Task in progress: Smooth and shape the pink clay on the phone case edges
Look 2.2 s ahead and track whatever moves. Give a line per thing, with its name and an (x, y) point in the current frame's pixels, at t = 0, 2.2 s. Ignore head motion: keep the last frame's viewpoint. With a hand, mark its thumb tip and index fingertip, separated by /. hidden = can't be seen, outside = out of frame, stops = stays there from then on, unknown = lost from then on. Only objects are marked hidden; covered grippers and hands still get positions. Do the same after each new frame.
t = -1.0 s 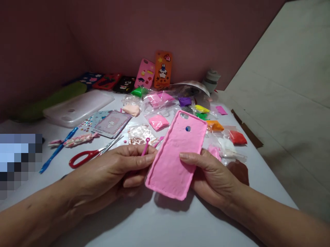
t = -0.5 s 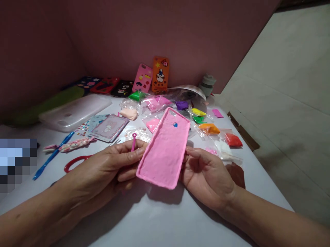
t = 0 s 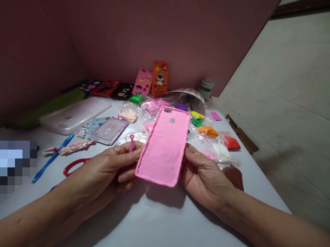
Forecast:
pink clay-covered phone case: (163, 146) (161, 153)
right hand: (181, 147)/(178, 142) (174, 159)/(175, 151)

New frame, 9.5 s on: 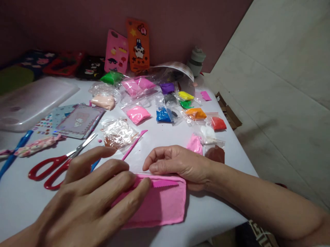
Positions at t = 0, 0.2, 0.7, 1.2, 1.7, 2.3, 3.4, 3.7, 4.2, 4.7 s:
pink clay-covered phone case: (148, 202) (150, 202) (150, 202) (153, 202) (158, 202) stops
pink serrated sculpting tool: (156, 183) (154, 183) (158, 185) (161, 188) (163, 190) (163, 190) (164, 192) (165, 192) (164, 191) (162, 191)
left hand: (125, 194)/(147, 189) (128, 194)/(145, 187) (139, 192)/(153, 189) (143, 202)/(158, 193) (145, 210)/(161, 195) (162, 232)/(171, 206) (144, 209)/(159, 198) (151, 207)/(164, 198) (142, 207)/(161, 196) (139, 208)/(163, 193)

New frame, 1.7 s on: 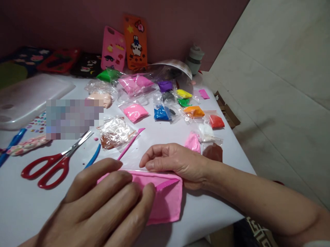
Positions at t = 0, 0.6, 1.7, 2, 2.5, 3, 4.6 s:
pink clay-covered phone case: (154, 199) (154, 199) (154, 199) (156, 199) (155, 199) (154, 199) (140, 157)
pink serrated sculpting tool: (159, 187) (159, 187) (160, 189) (161, 189) (160, 188) (159, 188) (95, 118)
left hand: (140, 207)/(157, 193) (157, 229)/(166, 203) (139, 206)/(156, 196) (146, 204)/(160, 195) (137, 205)/(158, 193) (135, 205)/(159, 191) (91, 123)/(86, 139)
right hand: (144, 171)/(144, 167) (144, 171)/(144, 167) (144, 170)/(144, 167) (144, 171)/(143, 167) (144, 170)/(144, 166) (144, 171)/(144, 167) (162, 135)/(157, 137)

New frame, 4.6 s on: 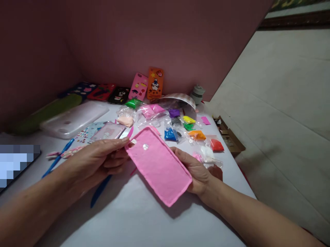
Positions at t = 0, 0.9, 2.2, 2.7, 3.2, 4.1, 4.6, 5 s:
pink clay-covered phone case: (159, 165) (175, 162) (173, 169) (169, 175) (172, 176) (169, 166) stops
pink serrated sculpting tool: (129, 135) (114, 151) (103, 154) stops
blue sculpting tool: (101, 189) (101, 189) (118, 170) (143, 176) (187, 187) (182, 186) (182, 192) (182, 194)
left hand: (132, 139)/(128, 149) (113, 149)/(111, 156) (107, 178)/(107, 184) unknown
right hand: (175, 151)/(170, 152) (180, 152)/(177, 149) (181, 157)/(180, 155) (179, 163)/(181, 162) (175, 163)/(178, 168) (184, 157)/(185, 160) stops

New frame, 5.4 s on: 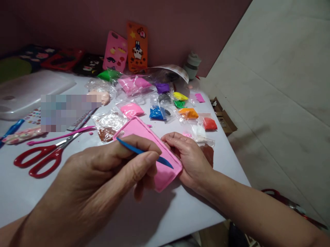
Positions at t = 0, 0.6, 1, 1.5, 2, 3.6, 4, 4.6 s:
pink clay-covered phone case: (148, 148) (146, 145) (147, 146) (146, 146) (147, 147) (146, 147) (144, 161) (176, 130)
blue sculpting tool: (143, 152) (153, 180) (153, 184) (153, 185) (150, 182) (144, 193) (63, 126) hidden
left hand: (150, 155)/(161, 168) (165, 183)/(175, 179) (165, 186)/(174, 182) (166, 187)/(176, 182) (163, 187)/(171, 180) (161, 188)/(173, 185) (62, 96)/(80, 127) (127, 142)/(133, 128)
right hand: (165, 138)/(168, 142) (164, 141)/(168, 141) (164, 140)/(167, 142) (164, 141)/(166, 142) (164, 140)/(167, 142) (162, 138)/(166, 143) (154, 142)/(159, 150) (187, 117)/(183, 113)

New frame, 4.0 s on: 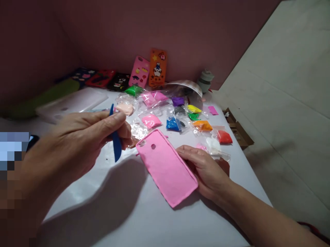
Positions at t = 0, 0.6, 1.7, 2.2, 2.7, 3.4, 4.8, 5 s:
pink clay-covered phone case: (167, 168) (195, 142) (168, 166) (171, 177) (172, 171) (169, 175) (173, 172) (173, 173)
blue sculpting tool: (115, 135) hidden (130, 155) (134, 160) (136, 159) (137, 152) (136, 147) (141, 150)
left hand: (118, 114)/(123, 136) (149, 150)/(153, 137) (151, 137)/(141, 148) (160, 145)/(148, 157) (162, 157)/(157, 159) (161, 150)/(156, 158) (161, 154)/(151, 163) (162, 156)/(150, 167)
right hand: (176, 151)/(179, 159) (206, 131)/(202, 127) (193, 143)/(165, 136) (175, 164)/(165, 147) (176, 159)/(172, 147) stops

